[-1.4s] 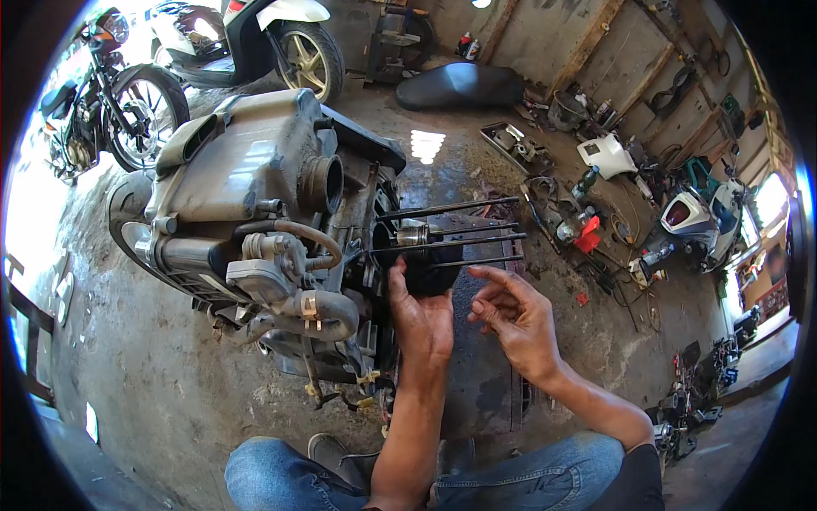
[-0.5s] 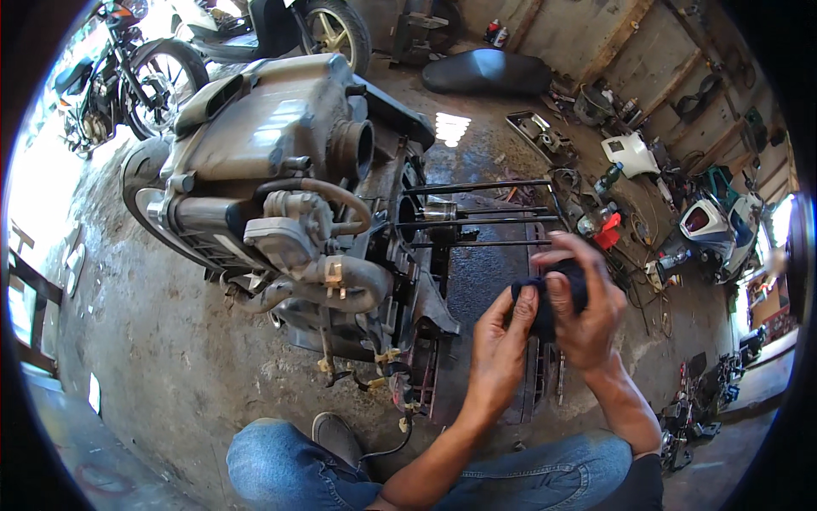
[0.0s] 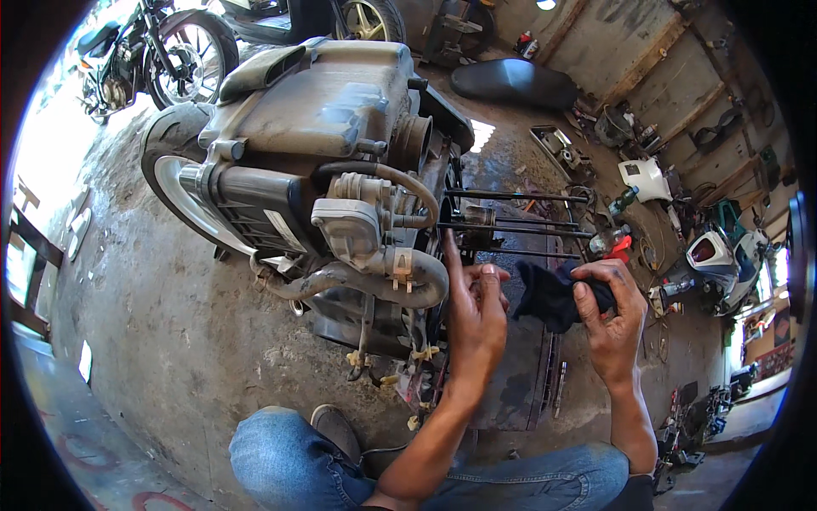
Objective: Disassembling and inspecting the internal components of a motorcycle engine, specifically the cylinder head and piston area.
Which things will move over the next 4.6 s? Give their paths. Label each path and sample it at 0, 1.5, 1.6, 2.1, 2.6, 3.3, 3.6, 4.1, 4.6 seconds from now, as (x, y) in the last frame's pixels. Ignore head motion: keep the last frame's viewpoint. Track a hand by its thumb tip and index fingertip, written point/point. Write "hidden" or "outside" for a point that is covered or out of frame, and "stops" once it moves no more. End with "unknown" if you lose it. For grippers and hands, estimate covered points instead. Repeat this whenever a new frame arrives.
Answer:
dark navy rag: (557, 295) (537, 333) stops
left hand: (488, 268)/(453, 236) (436, 240)/(451, 231) (430, 246)/(445, 235) (431, 248)/(455, 238) (429, 249)/(457, 241) (445, 252)/(466, 246) (443, 246)/(460, 242) (443, 235)/(452, 235) (445, 243)/(452, 241)
right hand: (577, 287)/(578, 273) (628, 200)/(540, 169) (611, 180)/(524, 179) (578, 151)/(546, 201) (579, 144)/(566, 207) (621, 187)/(588, 220) (654, 265)/(631, 232) (644, 198)/(595, 171) (590, 203)/(548, 171)

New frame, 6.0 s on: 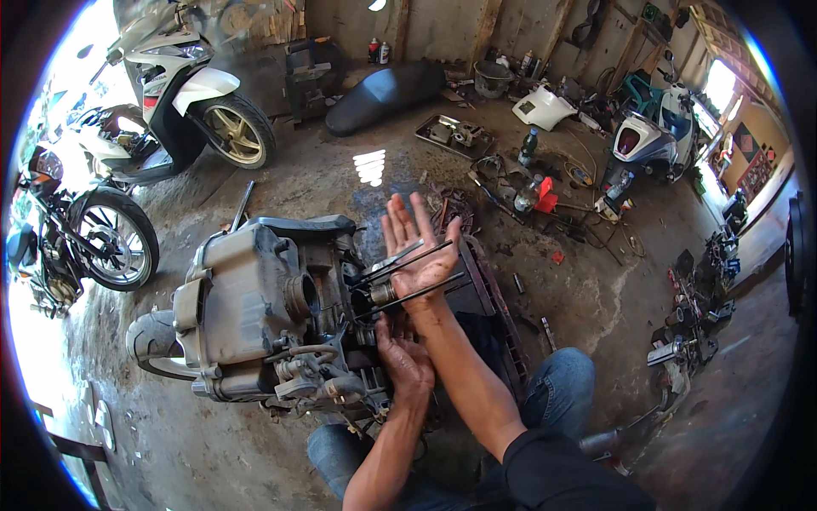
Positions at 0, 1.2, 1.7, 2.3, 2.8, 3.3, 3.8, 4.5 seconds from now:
dark navy rag: (481, 340) (477, 335) (513, 357) (493, 343) (469, 340) (501, 368) hidden hidden
left hand: (379, 321)/(390, 307) (439, 330)/(451, 329) (475, 329)/(510, 324) (454, 329)/(475, 330) (468, 339)/(463, 335) (488, 348)/(516, 328) (507, 354)/(520, 349) (522, 362)/(543, 374)
right hand: (469, 218)/(432, 189) (484, 359)/(486, 321) (606, 340)/(596, 270) (561, 389)/(536, 316) (490, 433)/(469, 377) (548, 395)/(538, 322) (584, 356)/(569, 282) (579, 393)/(579, 304)

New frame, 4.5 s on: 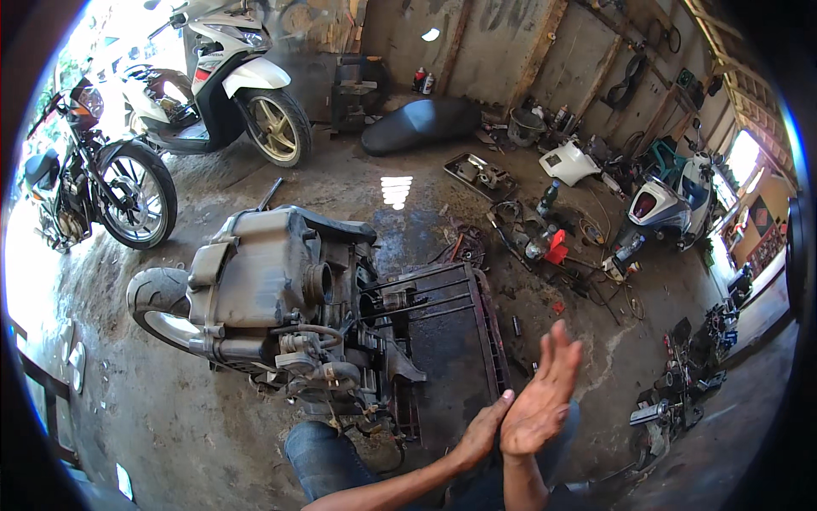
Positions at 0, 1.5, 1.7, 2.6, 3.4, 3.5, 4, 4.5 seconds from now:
dark navy rag: hidden hidden (498, 409) (474, 399) (482, 456) (486, 440) (451, 446) (468, 421)
left hand: (507, 393)/(524, 409) (491, 413)/(500, 404) (473, 386)/(497, 389) (459, 369)/(481, 395) (475, 370)/(531, 378) (475, 367)/(518, 365) (493, 403)/(516, 369) (491, 423)/(506, 381)
right hand: (559, 418)/(569, 337) (499, 433)/(502, 372) (481, 450)/(482, 405) (473, 457)/(482, 423) (521, 404)/(480, 387) (514, 407)/(475, 394) (436, 448)/(438, 426) (452, 423)/(453, 407)

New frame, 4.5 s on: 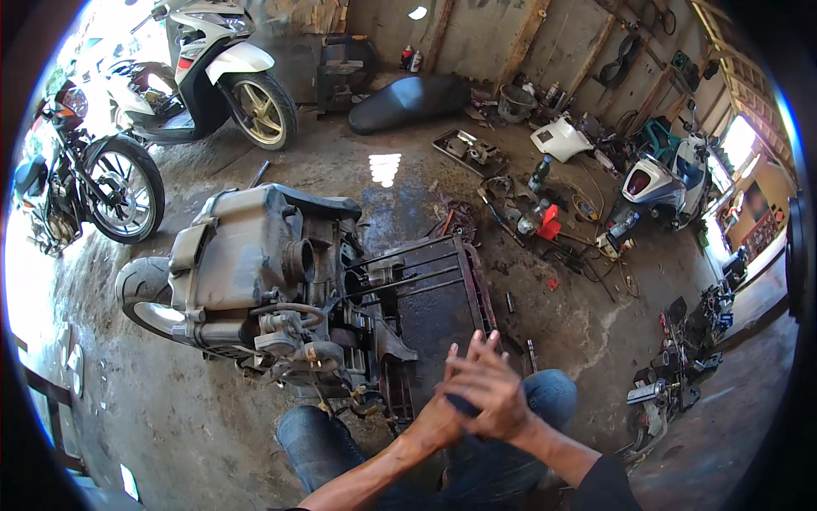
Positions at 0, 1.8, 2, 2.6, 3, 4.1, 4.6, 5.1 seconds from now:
dark navy rag: (465, 401) (581, 392) (608, 397) hidden hidden hidden hidden (589, 276)
left hand: (488, 403)/(503, 360) (442, 492)/(451, 488) outside outside outside (451, 496)/(425, 498) (643, 401)/(623, 416) (583, 267)/(565, 277)
right hand: (448, 404)/(448, 386) (584, 387)/(582, 374) (623, 380)/(619, 384) (672, 501)/(672, 495) (686, 496)/(684, 493) (690, 371)/(689, 382) (683, 282)/(682, 284) (591, 267)/(578, 269)

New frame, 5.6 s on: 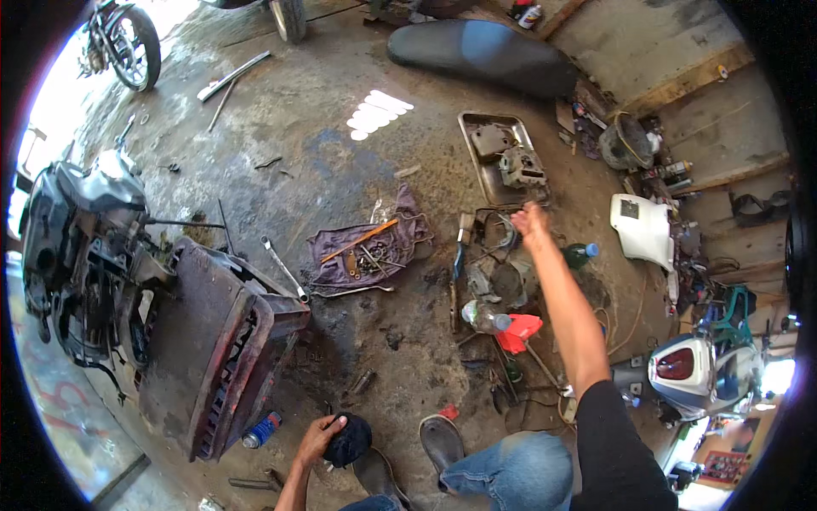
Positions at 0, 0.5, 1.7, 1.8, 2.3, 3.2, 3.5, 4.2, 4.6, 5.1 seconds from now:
dark navy rag: (347, 439) (337, 416) (331, 412) (320, 421) (333, 409) (328, 398) (329, 402) (342, 396) (333, 403) (348, 428)
metal tray with engine parts: (504, 158) (504, 158) (502, 156) (475, 161) (481, 138) (372, 344) (381, 355) (387, 320) (387, 326) (387, 326)
clear plastic bottle: (484, 317) (484, 317) (484, 317) (484, 317) (484, 317) (484, 317) (484, 317) (484, 317) (445, 256) (455, 268)
left hand: (348, 419)/(351, 426) (362, 398)/(346, 389) (367, 392)/(355, 389) (364, 394)/(351, 390) (372, 385)/(363, 381) (287, 368)/(300, 360) (296, 367)/(298, 354) (323, 363)/(320, 359) (326, 370)/(317, 364) (333, 401)/(336, 397)
right hand: (530, 199)/(526, 202) (507, 190)/(508, 194) (496, 188)/(496, 190) (486, 191)/(487, 195) (493, 177)/(497, 185) (446, 363)/(451, 365) (448, 355)/(451, 355) (436, 309)/(446, 300) (439, 258)/(463, 233) (446, 263)/(457, 246)

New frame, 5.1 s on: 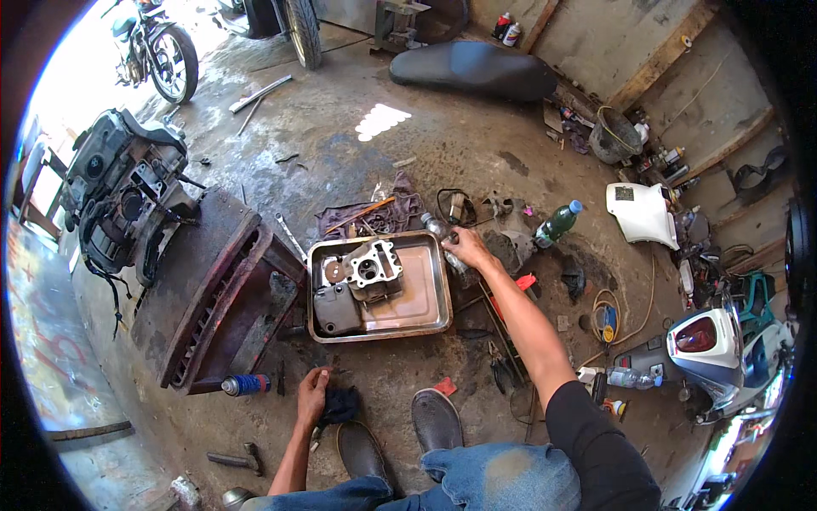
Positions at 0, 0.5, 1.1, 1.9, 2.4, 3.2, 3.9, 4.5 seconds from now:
dark navy rag: (337, 405) (328, 409) (328, 408) (422, 421) (429, 416) (396, 453) (440, 404) (400, 411)
clear plastic bottle: (444, 241) (512, 223) (473, 247) (473, 247) (473, 247) (473, 247) hidden hidden
left hand: (323, 372)/(328, 372) (305, 381)/(315, 381) (307, 385)/(317, 385) (408, 416)/(410, 399) (415, 400)/(405, 418) (375, 457)/(380, 470) (414, 428)/(399, 431) (381, 443)/(366, 445)
right hand: (439, 244)/(450, 232) (510, 229)/(523, 213) (499, 242)/(504, 216) (419, 426)/(419, 408) (447, 430)/(441, 407) (426, 409)/(416, 414) (469, 388)/(467, 377) (436, 367)/(423, 358)

